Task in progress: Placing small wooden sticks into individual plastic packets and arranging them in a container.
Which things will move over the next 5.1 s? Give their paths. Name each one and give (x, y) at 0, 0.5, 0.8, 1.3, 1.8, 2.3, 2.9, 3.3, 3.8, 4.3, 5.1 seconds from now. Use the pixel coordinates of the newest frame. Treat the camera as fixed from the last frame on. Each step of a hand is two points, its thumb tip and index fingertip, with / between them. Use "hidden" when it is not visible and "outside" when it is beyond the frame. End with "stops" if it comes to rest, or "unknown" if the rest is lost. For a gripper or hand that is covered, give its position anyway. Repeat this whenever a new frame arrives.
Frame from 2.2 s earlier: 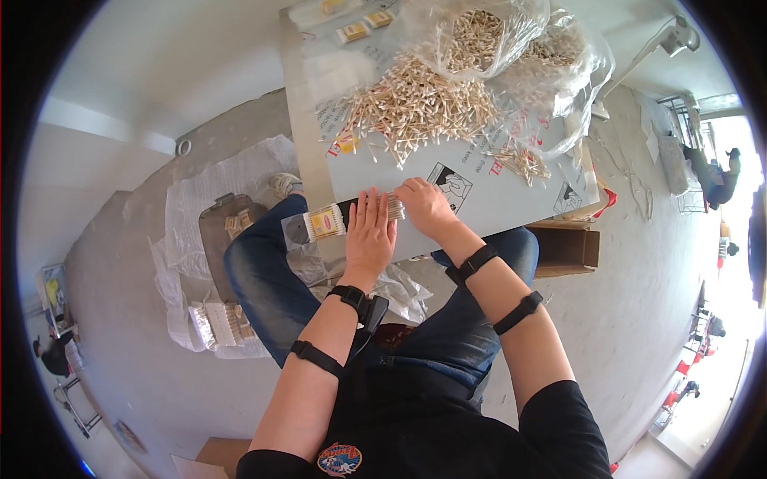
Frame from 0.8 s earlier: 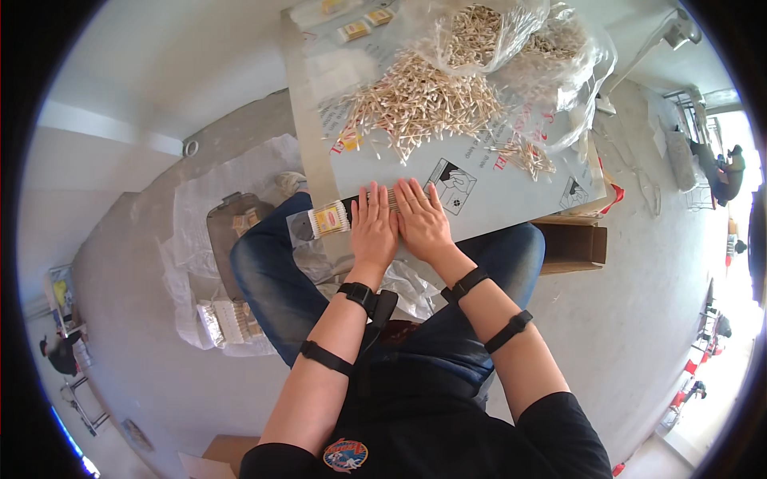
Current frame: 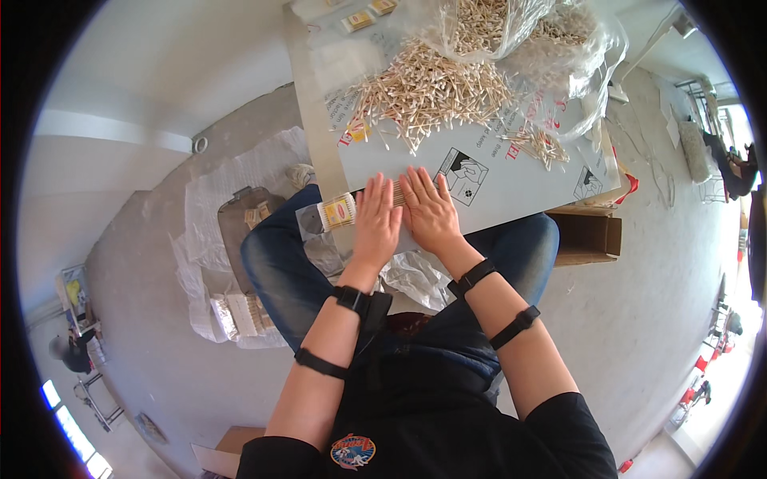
row of wooden cotton swabs: (398, 193) (378, 201) (372, 203) (358, 207) stops
left hand: (397, 208)/(384, 180) (334, 205)/(322, 181) (334, 207)/(322, 182) (334, 207)/(324, 183) (335, 206)/(325, 182) (336, 206)/(326, 181) stops
right hand: (406, 205)/(404, 177) (392, 210)/(389, 181) (385, 212)/(381, 184) (366, 219)/(363, 191) stops

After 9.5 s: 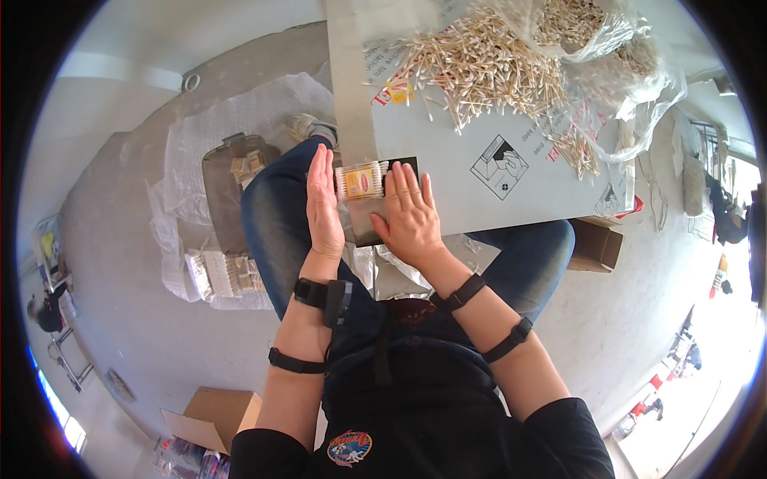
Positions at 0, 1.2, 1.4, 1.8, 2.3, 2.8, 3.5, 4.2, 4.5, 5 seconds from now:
clear cotton swab packet with yellow label: (360, 181) (360, 178) (359, 180) (360, 181) (365, 179) (362, 184) (360, 183) (307, 196) (385, 262) (450, 319)
right hand: (374, 217)/(390, 172) (372, 200)/(389, 157) (373, 200)/(394, 157) (371, 204)/(388, 160) (373, 203)/(391, 157) (366, 203)/(373, 160) (357, 208)/(372, 159) (314, 217)/(323, 164) (460, 244)/(400, 202) (500, 307)/(429, 270)

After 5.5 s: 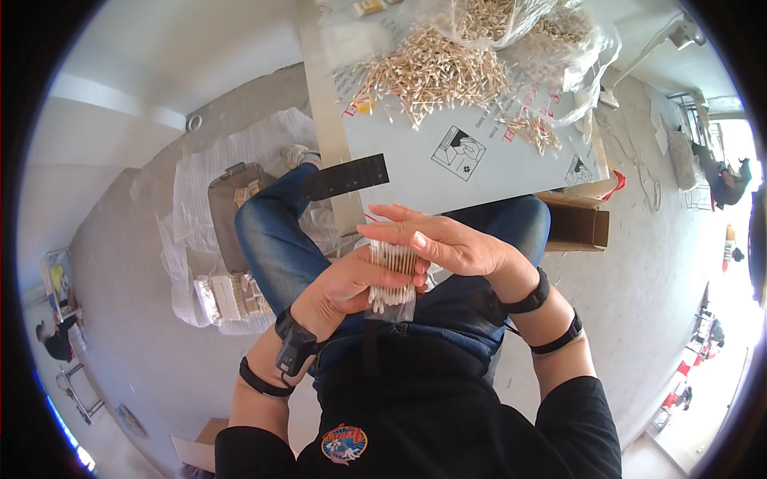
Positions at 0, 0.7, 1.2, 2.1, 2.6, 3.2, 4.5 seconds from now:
left hand: (408, 277)/(419, 264) (406, 277)/(419, 262) (408, 283)/(422, 264) (412, 281)/(428, 257) (407, 276)/(427, 234) (415, 279)/(432, 233) (420, 282)/(435, 254)
right hand: (417, 244)/(369, 232) (423, 241)/(382, 246) (415, 255)/(379, 253) (411, 264)/(390, 249) (423, 254)/(409, 247) (417, 268)/(394, 254) (405, 258)/(399, 254)

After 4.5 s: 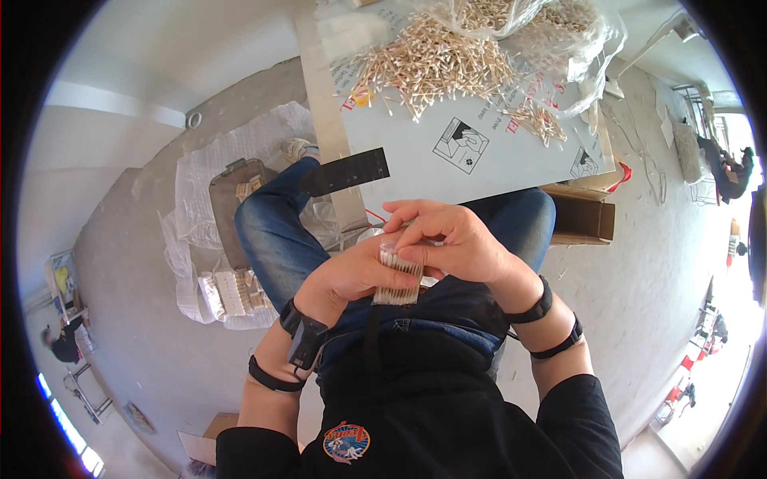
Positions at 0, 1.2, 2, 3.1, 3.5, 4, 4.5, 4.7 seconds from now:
clear cotton swab packet with yellow label: (399, 275) (408, 241) (390, 214) (390, 196) (392, 198) (388, 199) stops
left hand: (420, 281)/(435, 251) (396, 251)/(391, 233) (403, 221)/(398, 200) (381, 198)/(378, 196) (382, 196)/(380, 197) (385, 195)/(384, 191) (391, 197)/(394, 194) (387, 195)/(394, 193)
right hand: (404, 257)/(398, 253) (408, 219)/(409, 214) (410, 211)/(409, 204) (403, 193)/(404, 189) (403, 197)/(406, 194) (402, 200)/(404, 195) (398, 194)/(394, 189) (398, 192)/(395, 189)

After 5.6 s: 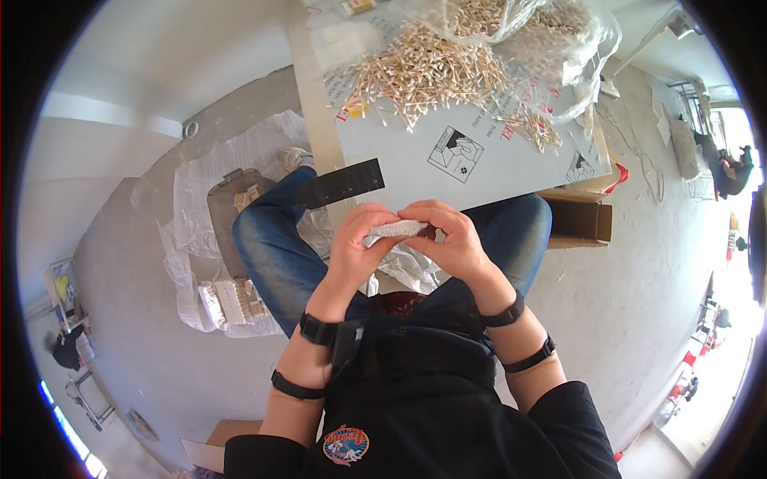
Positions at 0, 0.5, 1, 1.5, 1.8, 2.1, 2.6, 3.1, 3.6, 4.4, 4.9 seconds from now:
clear cotton swab packet with yellow label: (394, 230) (405, 276) (403, 287) (399, 286) (396, 299) (401, 324) (397, 383) (419, 412) (398, 392) (350, 416) (341, 392)
left hand: (399, 238)/(396, 222) (418, 286)/(414, 264) (414, 295)/(413, 280) (415, 302)/(407, 280) (405, 316)/(408, 322) (397, 338)/(408, 356) (394, 396)/(409, 406) (415, 419)/(424, 436) (427, 406)/(358, 396) (376, 435)/(305, 435) (320, 409)/(299, 391)
right hand: (411, 240)/(406, 213) (413, 270)/(402, 247) (414, 272)/(401, 259) (411, 281)/(398, 264) (416, 289)/(398, 277) (415, 311)/(397, 310) (396, 375)/(398, 380) (415, 398)/(420, 412) (403, 379)/(398, 367) (361, 390)/(347, 388) (340, 378)/(328, 365)

